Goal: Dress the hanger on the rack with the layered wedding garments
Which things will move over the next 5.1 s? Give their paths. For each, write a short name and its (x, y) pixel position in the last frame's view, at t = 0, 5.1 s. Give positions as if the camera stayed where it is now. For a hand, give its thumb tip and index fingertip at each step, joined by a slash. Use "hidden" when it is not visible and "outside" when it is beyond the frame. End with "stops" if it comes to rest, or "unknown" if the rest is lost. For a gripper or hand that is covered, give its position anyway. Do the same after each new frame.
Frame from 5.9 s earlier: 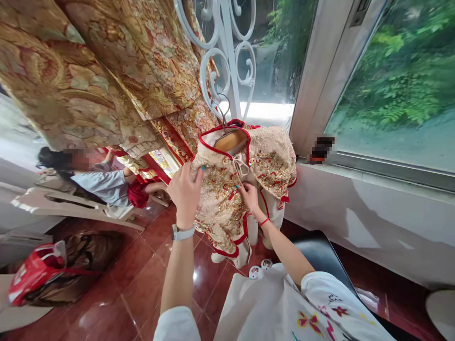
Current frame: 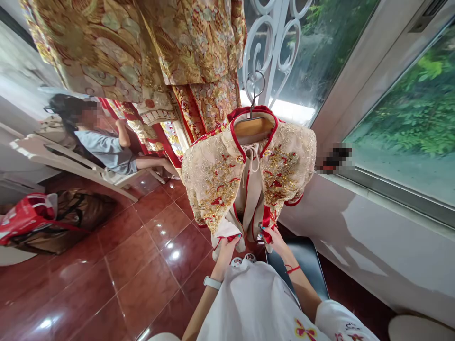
left hand: (242, 236)/(237, 234) (237, 222)/(241, 220)
right hand: (262, 228)/(262, 226) (241, 221)/(248, 231)

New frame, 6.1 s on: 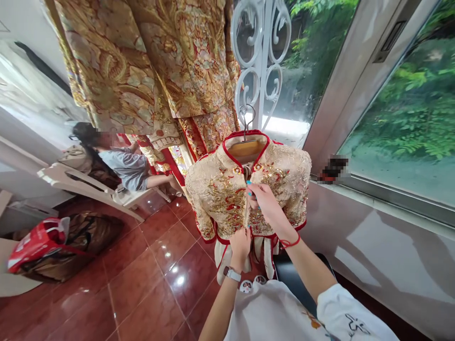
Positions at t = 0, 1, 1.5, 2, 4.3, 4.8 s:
cream and gold embroidered jacket: (247, 194) (244, 195) (237, 194) (240, 192) (241, 192) (248, 190)
left hand: (246, 229)/(247, 235) (291, 155)/(294, 152) (301, 163)/(299, 155) (306, 162)/(297, 161) unknown
right hand: (242, 180)/(252, 194) (279, 220)/(280, 224) (276, 215)/(274, 215) unknown

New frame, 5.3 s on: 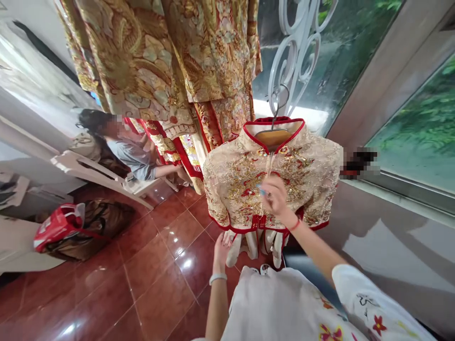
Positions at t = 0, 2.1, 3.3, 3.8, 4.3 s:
cream and gold embroidered jacket: (269, 182) (260, 195) (269, 191) (269, 192) (277, 187)
right hand: (260, 192)/(258, 189) (296, 232)/(298, 237) (286, 194)/(279, 199) (271, 175)/(267, 184) (297, 223)/(300, 220)

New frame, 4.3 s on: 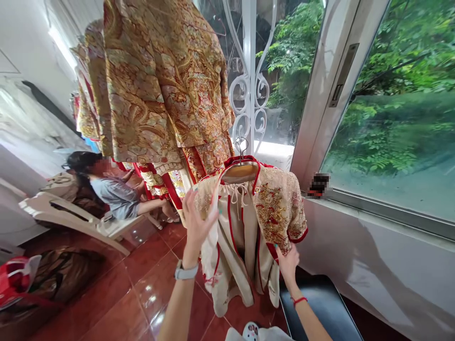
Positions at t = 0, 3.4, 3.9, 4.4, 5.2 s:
cream and gold embroidered jacket: (252, 210) hidden outside outside hidden
cream skirt with red trim: (240, 251) (229, 211) (234, 209) (225, 216) (247, 223)
left hand: (217, 208)/(201, 192) (245, 212)/(245, 214) (247, 212)/(245, 215) (247, 257)/(249, 261) (242, 198)/(245, 194)

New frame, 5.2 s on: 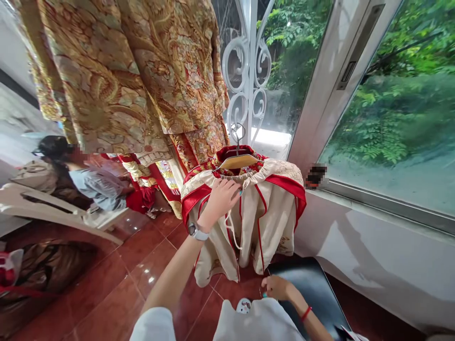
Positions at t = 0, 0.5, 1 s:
left hand: (238, 192)/(241, 187) (238, 188)/(239, 190) (223, 216)/(226, 221)

